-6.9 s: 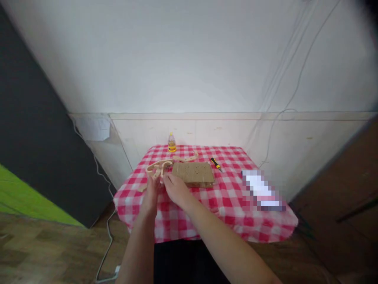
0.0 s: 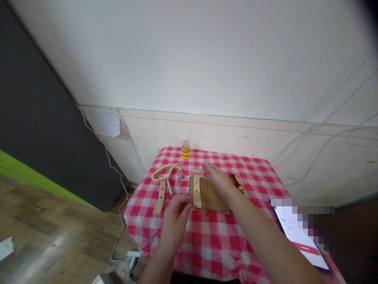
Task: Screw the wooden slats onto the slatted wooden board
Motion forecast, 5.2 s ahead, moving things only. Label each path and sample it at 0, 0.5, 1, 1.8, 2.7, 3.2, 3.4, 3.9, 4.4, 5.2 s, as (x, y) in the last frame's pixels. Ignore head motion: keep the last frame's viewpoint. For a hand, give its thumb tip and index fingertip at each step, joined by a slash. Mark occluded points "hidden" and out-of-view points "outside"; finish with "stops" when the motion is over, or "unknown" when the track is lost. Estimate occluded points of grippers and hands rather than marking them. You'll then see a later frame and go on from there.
small metal screw: hidden hidden hidden hidden hidden hidden (191, 159) (205, 169) (202, 177) (202, 177)
left hand: (191, 203)/(192, 198) (184, 177)/(188, 174) (179, 178)/(182, 178) (178, 178)/(181, 175) (177, 170)/(180, 168) (182, 167)/(182, 169) (183, 166)/(182, 166) (188, 168)/(186, 176) (191, 170)/(190, 177) (195, 174)/(194, 181)
right hand: (205, 165)/(202, 165) (215, 160)/(208, 162) (194, 163)/(191, 167) (184, 178)/(182, 177) (185, 174)/(182, 172) (181, 175)/(179, 173) (186, 162)/(185, 160) (206, 173)/(206, 173) (204, 180)/(200, 176) (203, 180)/(198, 176)

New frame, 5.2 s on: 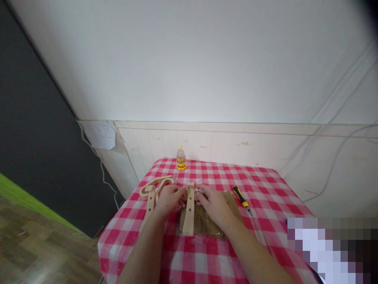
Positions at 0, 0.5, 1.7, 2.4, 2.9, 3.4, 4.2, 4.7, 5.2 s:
yellow and black screwdriver: (243, 200) (243, 200) (243, 200) (243, 200) (243, 200) (243, 200) (241, 194) (193, 189) (193, 188)
small metal screw: (197, 190) (197, 188) (187, 205) (190, 205) hidden hidden hidden hidden hidden
left hand: (188, 187)/(187, 196) (182, 182)/(182, 190) (181, 181)/(181, 192) (182, 188)/(181, 193) (188, 202)/(192, 197) (193, 211)/(196, 198) (194, 211)/(193, 205) (194, 212)/(192, 206) (193, 212)/(196, 209)
right hand: (197, 194)/(192, 189) (198, 191)/(194, 188) (190, 209)/(184, 208) (190, 209)/(192, 210) (191, 211)/(186, 214) (194, 209)/(187, 212) (237, 192)/(241, 196) (192, 193)/(188, 179) (193, 192)/(189, 187)

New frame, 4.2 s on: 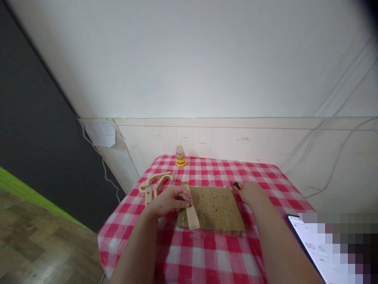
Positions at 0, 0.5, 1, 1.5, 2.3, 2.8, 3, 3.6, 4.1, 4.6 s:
yellow and black screwdriver: (240, 189) (190, 184) (190, 182) (185, 181) (189, 186) (188, 189) (190, 189) (190, 192) stops
right hand: (236, 188)/(240, 191) (189, 188)/(186, 175) (191, 187)/(187, 183) (181, 185)/(186, 185) (187, 182)/(187, 184) (188, 182)/(188, 183) (187, 182)/(187, 184) (187, 177)/(186, 187) (186, 178)/(183, 181) (182, 183)/(173, 186)

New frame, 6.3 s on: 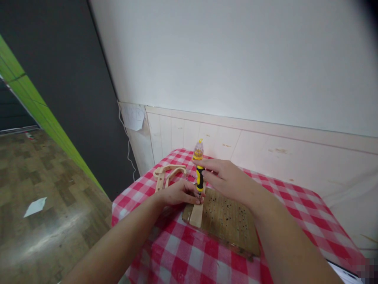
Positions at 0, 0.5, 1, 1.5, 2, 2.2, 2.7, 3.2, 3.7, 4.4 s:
right hand: (201, 171)/(191, 170) (203, 172)/(190, 168) (198, 171)/(196, 173) (201, 171)/(196, 170) (197, 172)/(200, 172) (202, 173)/(196, 177) (201, 169)/(196, 168) (200, 171)/(203, 174) stops

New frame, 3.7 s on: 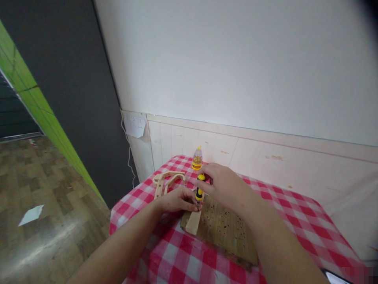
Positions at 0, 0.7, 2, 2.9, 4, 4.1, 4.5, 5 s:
yellow and black screwdriver: (200, 190) (200, 192) (201, 191) (198, 193) (197, 194) (197, 195) (196, 196) (194, 199)
right hand: (196, 180)/(201, 184) (199, 180)/(199, 182) (201, 180)/(196, 181) (197, 184)/(195, 190) (196, 187)/(194, 190) (198, 190)/(191, 195) (192, 192)/(188, 188) (190, 196)/(189, 196)

